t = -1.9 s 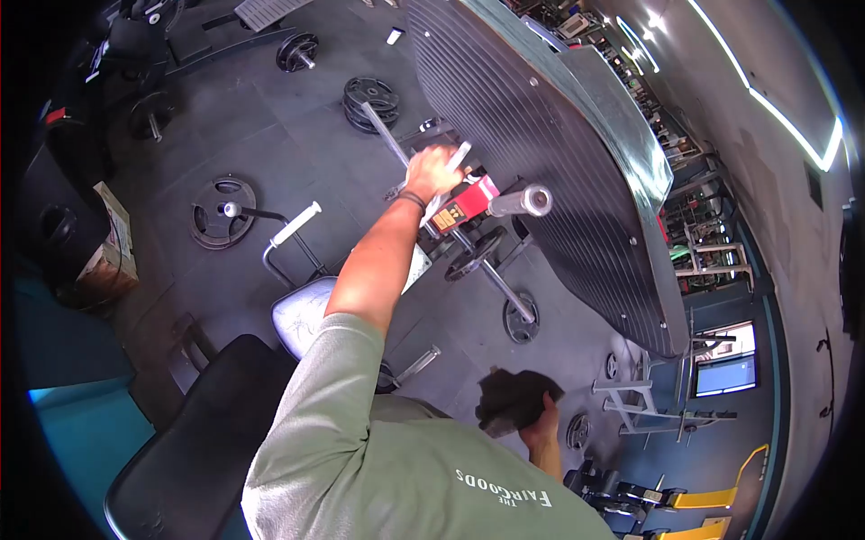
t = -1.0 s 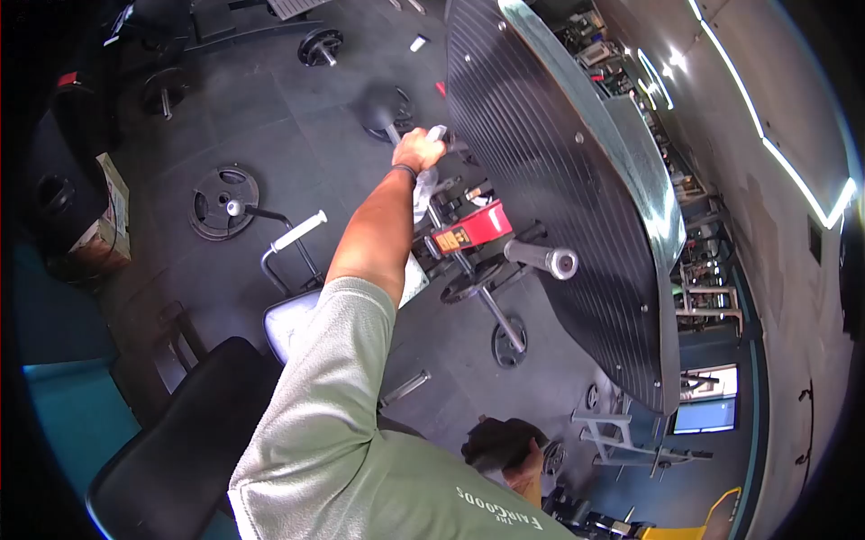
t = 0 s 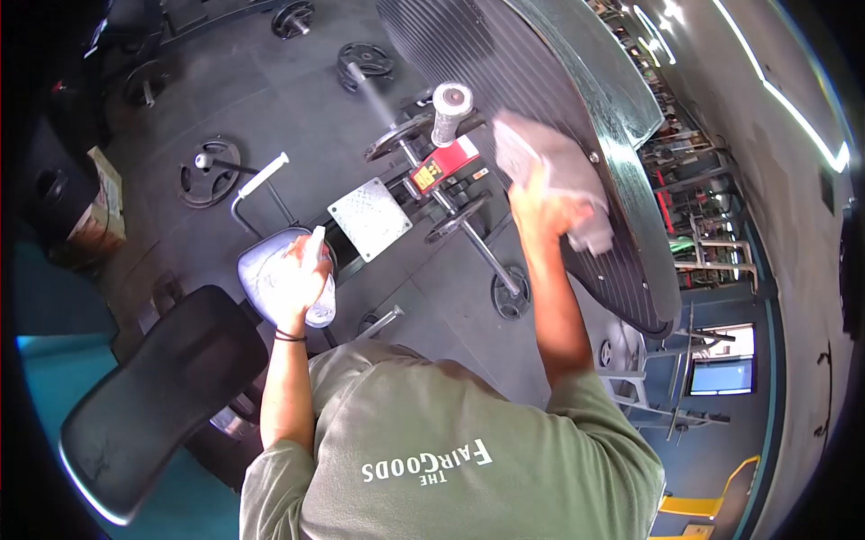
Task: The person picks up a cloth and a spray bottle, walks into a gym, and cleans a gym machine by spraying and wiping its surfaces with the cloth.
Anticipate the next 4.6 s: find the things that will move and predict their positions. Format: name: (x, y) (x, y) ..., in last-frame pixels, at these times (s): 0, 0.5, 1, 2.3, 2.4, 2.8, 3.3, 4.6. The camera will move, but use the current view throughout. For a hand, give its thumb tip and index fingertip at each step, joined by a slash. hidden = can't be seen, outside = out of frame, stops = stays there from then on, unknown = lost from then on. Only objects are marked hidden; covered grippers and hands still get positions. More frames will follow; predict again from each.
clear spray bottle with white nozzle: (316, 281) (320, 296) (281, 300) (285, 305) (279, 316) (254, 362) (259, 348) (282, 323)
gray cleaning cloth: (554, 173) (588, 265) (536, 95) (597, 266) (571, 239) (526, 224) (557, 247) hidden
left hand: (324, 266)/(321, 254) (324, 285)/(325, 269) (282, 289)/(278, 273) (288, 298)/(290, 283) (281, 308)/(282, 292) (257, 351)/(253, 340) (258, 338)/(255, 323) (283, 308)/(281, 289)
right hand: (524, 181)/(537, 159) (564, 262)/(587, 253) (511, 122)/(511, 62) (570, 255)/(585, 245) (549, 246)/(559, 224) (522, 249)/(519, 234) (552, 267)/(546, 243) (508, 176)/(528, 161)

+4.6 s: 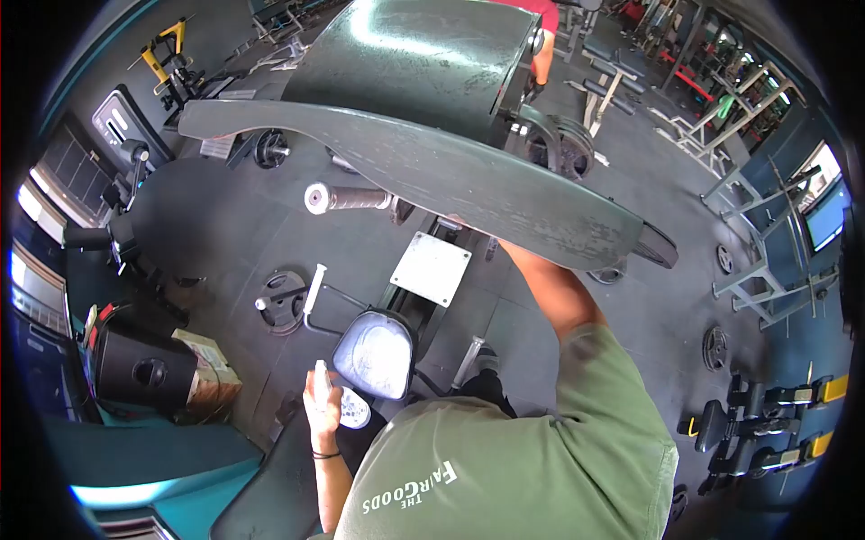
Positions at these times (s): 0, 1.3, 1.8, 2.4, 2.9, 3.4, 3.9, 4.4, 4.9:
clear spray bottle with white nozzle: (342, 400) (341, 433) (313, 424) (306, 429) (307, 411) (305, 445) (314, 479) (299, 448) (254, 400)
gray cleaning cloth: hidden (508, 186) (438, 146) (382, 114) (289, 127) (396, 147) (449, 162) (476, 177) (365, 249)
left hand: (336, 389)/(331, 376) (338, 427)/(329, 416) (308, 417)/(300, 407) (304, 422)/(295, 409) (306, 407)/(300, 398) (301, 437)/(294, 428) (305, 468)/(291, 465) (299, 435)/(287, 437) (256, 393)/(245, 390)
right hand: (464, 184)/(471, 158) (516, 207)/(506, 194) (434, 174)/(414, 149) (371, 151)/(361, 128) (308, 143)/(275, 130) (385, 156)/(386, 137) (441, 181)/(438, 157) (472, 199)/(475, 180) (377, 228)/(381, 226)

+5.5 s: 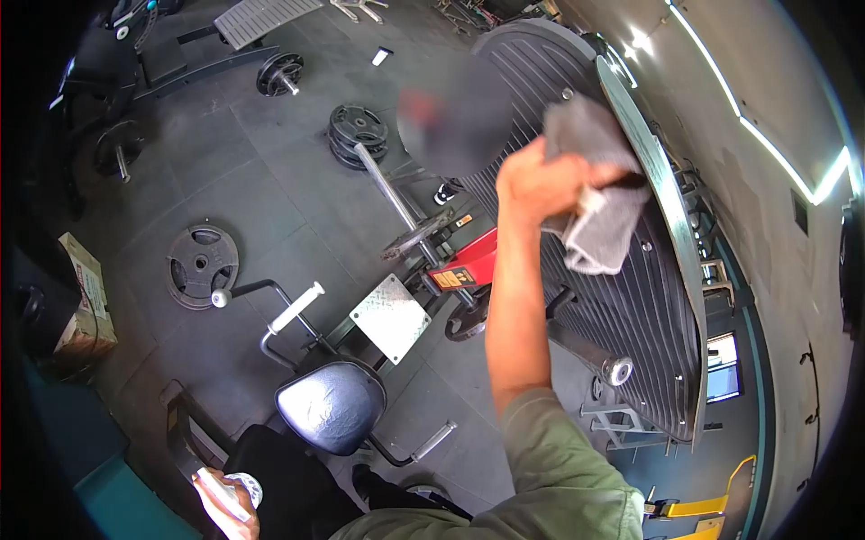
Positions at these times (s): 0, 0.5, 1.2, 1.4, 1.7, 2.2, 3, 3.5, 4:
clear spray bottle with white nozzle: (235, 493) (250, 483) (271, 481) (274, 493) (266, 489) (267, 501) (284, 500) (308, 501) (366, 505)
gray cleaning cloth: (596, 182) (614, 236) (560, 195) (591, 284) (489, 131) (548, 230) (516, 211) (516, 275) (456, 490)
left hand: (232, 486)/(212, 473) (251, 478)/(231, 466) (272, 477)/(255, 464) (279, 490)/(263, 476) (270, 481)/(254, 473) (273, 497)/(257, 487) (286, 495)/(271, 490) (313, 499)/(293, 492) (373, 495)/(369, 482)
right hand: (538, 133)/(587, 138) (554, 182)/(593, 167) (523, 172)/(549, 154) (548, 234)/(565, 249) (482, 132)/(487, 114) (501, 205)/(519, 203) (475, 194)/(486, 173) (504, 272)/(507, 261) (479, 489)/(486, 481)

